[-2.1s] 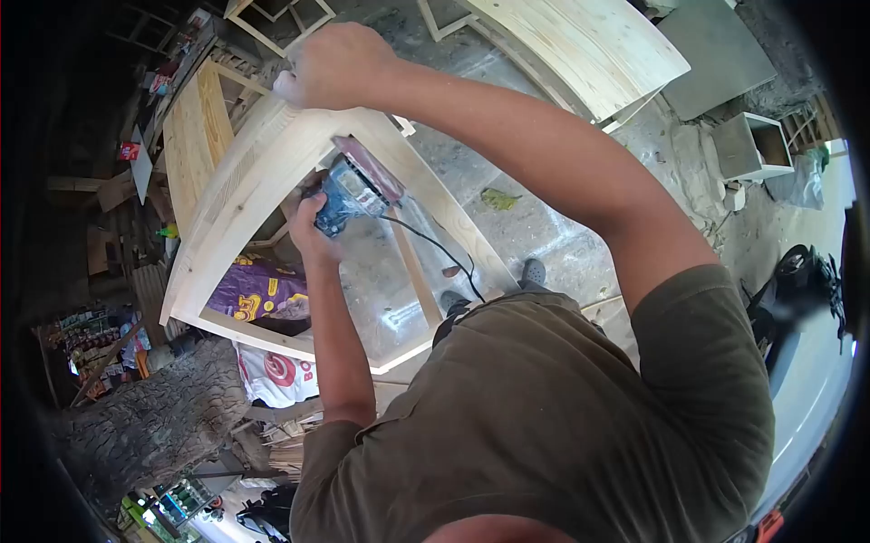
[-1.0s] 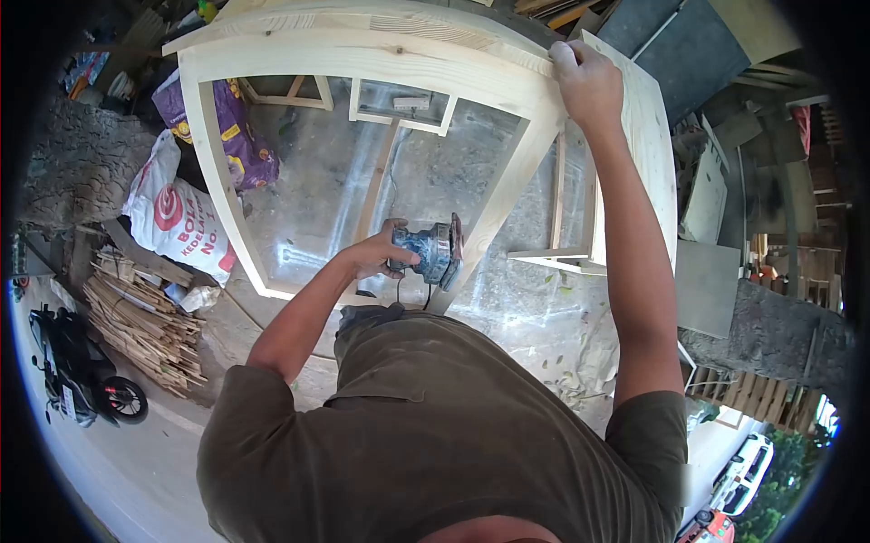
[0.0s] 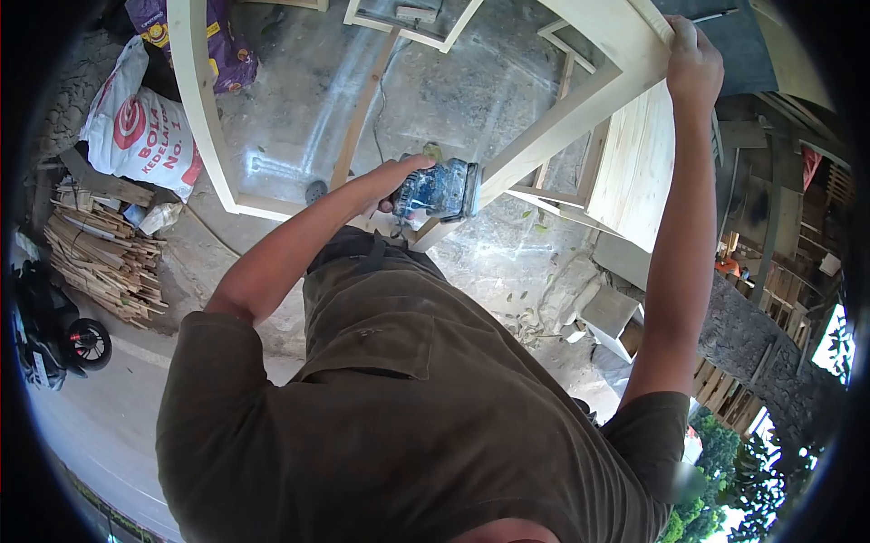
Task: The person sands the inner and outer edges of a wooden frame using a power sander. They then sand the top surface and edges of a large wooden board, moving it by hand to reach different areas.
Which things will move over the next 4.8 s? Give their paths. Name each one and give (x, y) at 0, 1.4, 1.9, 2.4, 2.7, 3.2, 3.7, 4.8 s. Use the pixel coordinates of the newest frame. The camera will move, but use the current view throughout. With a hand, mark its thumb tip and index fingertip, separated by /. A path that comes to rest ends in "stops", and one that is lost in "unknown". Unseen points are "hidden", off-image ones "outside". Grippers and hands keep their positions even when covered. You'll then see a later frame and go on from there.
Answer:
blue power sander: (442, 190) hidden hidden hidden (496, 153) (601, 160) (650, 182) (584, 203)
pale wooden table: (387, 75) hidden hidden hidden (379, 38) (380, 8) stops

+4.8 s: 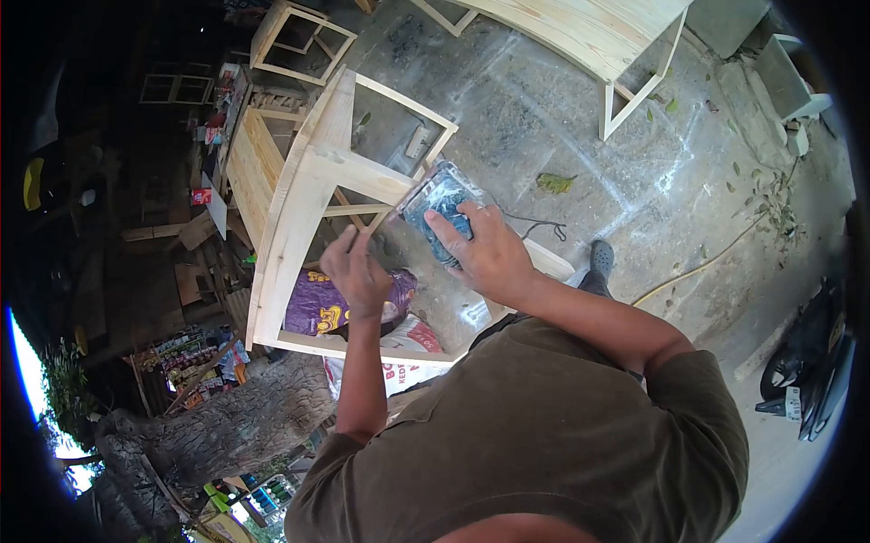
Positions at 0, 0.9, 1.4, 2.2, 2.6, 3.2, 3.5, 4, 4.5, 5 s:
blue power sander: (444, 210) (365, 202) (550, 280) (493, 225) (435, 168) (397, 144) (532, 225) (532, 220) (244, 164) (219, 262)
pale wooden table: (360, 210) (360, 226) (361, 232) (364, 200) (348, 193) (358, 205) (338, 183) (330, 237) (337, 248) (319, 269)
left hand: (368, 247)/(361, 224) (266, 163)/(249, 153) (469, 228)/(441, 195) (412, 190)/(411, 179) (364, 210)/(369, 203) (460, 219)/(478, 220) (335, 191)/(368, 164) (420, 207)/(435, 210) (238, 326)/(244, 331) (250, 320)/(270, 308)
right hand: (462, 261)/(437, 217) (388, 224)/(365, 182) (545, 297)/(576, 277) (503, 262)/(501, 223) (444, 181)/(441, 121) (406, 145)/(401, 102) (535, 218)/(533, 195) (533, 207)/(531, 199) (253, 172)/(222, 113) (226, 265)/(189, 242)

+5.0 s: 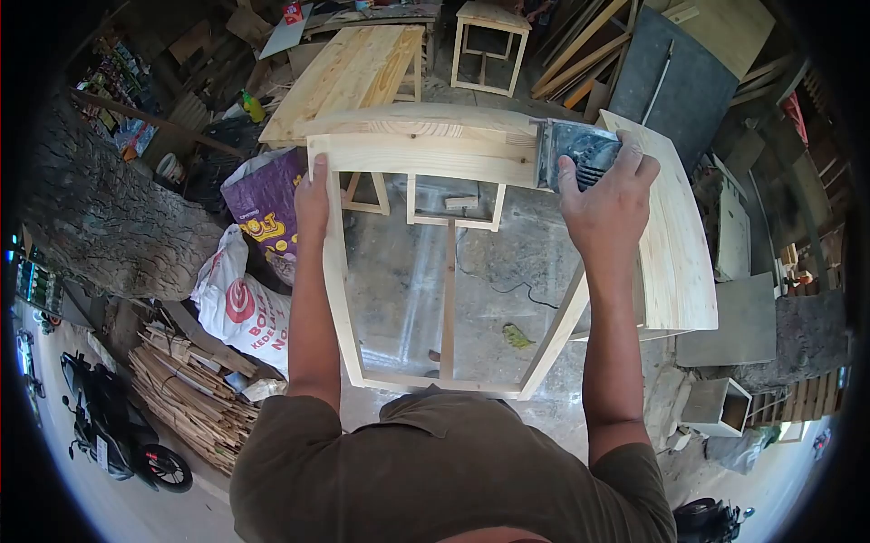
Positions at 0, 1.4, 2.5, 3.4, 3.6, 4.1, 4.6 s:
blue power sander: (578, 156) (531, 140) (375, 87) (581, 147) (665, 190) (648, 211) (570, 159)
pale wooden table: (449, 224) (417, 238) (400, 226) (438, 242) (452, 237) (489, 261) (472, 226)
left hand: (318, 154)/(331, 174) (309, 166)/(329, 172) (319, 149)/(341, 160) (316, 168)/(331, 177) (314, 177)/(315, 184) (541, 214)/(538, 167) (337, 122)/(318, 120)
right hand: (571, 163)/(623, 130) (523, 145)/(587, 110) (361, 79)/(411, 41) (574, 142)/(645, 130) (658, 184)/(712, 187) (643, 217)/(693, 204) (550, 176)/(603, 143)

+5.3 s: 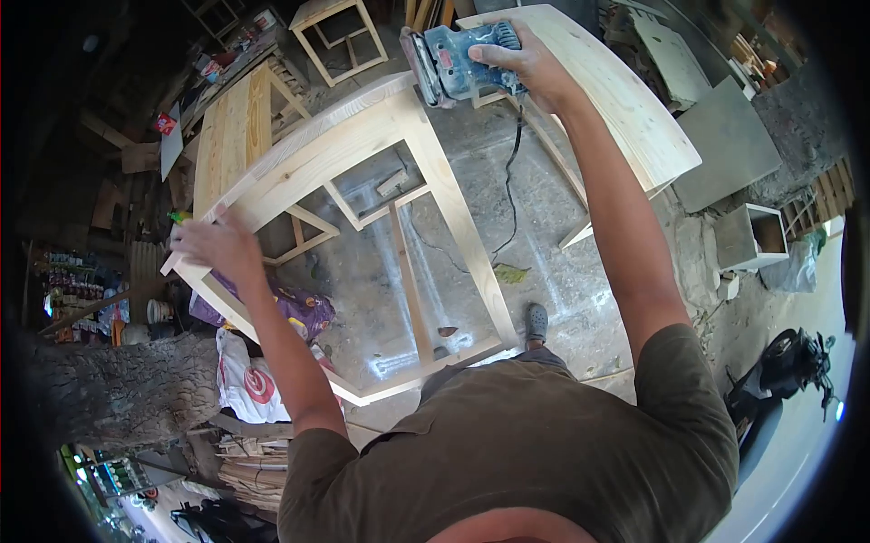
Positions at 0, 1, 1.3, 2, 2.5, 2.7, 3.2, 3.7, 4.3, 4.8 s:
blue power sander: (459, 64) (416, 68) (337, 98) (156, 288) (167, 240) (267, 172) (448, 83) (526, 164) (527, 292) (533, 349)
pale wooden table: (353, 210) (342, 235) (340, 243) (326, 240) (335, 240) (332, 226) (338, 232) (366, 211) (410, 297) (422, 351)
left hand: (222, 205)/(184, 225) (306, 158)/(281, 154) (243, 205)/(214, 205) (189, 293)/(205, 282) (219, 299)/(211, 303) (256, 316)/(242, 325) (350, 296)/(348, 301) (366, 244)/(361, 244) (461, 431)/(472, 425) (474, 440)/(469, 452)
right hand: (470, 54)/(481, 27) (397, 56)/(383, 8) (322, 89)/(315, 30) (135, 291)/(130, 257) (179, 259)/(154, 209) (270, 179)/(251, 102) (448, 75)/(479, 7) (544, 154)/(542, 117) (531, 283)/(534, 272) (540, 348)/(538, 332)

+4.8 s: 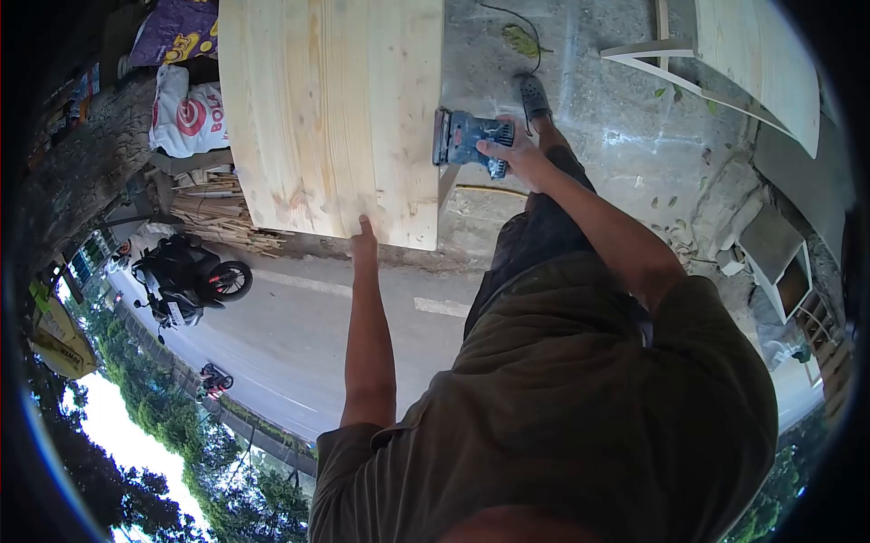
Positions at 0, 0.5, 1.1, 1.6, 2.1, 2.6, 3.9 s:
blue power sander: (472, 140) (462, 237) (441, 45) (441, 250) (436, 84) outside (474, 49)
pale wooden table: (333, 88) (333, 85) (336, 115) (337, 115) (332, 85) (336, 71) outside
left hand: (365, 217)/(360, 227) (362, 215)/(339, 209) (369, 216)/(339, 229) (369, 217)/(338, 228) (402, 236)/(431, 225) (434, 241)/(399, 237) (444, 112)/(412, 75)
right hand: (478, 144)/(495, 121) (470, 227)/(468, 236) (455, 60)/(481, 18) (460, 281)/(437, 269) (440, 108)/(447, 52) outside (480, 44)/(504, 27)

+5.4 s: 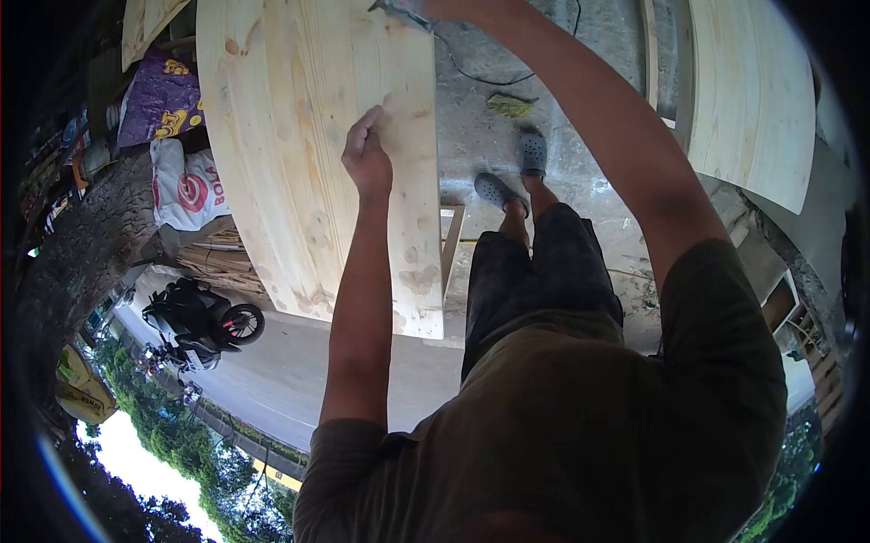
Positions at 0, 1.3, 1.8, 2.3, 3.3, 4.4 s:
blue power sander: (405, 10) hidden hidden outside outside outside

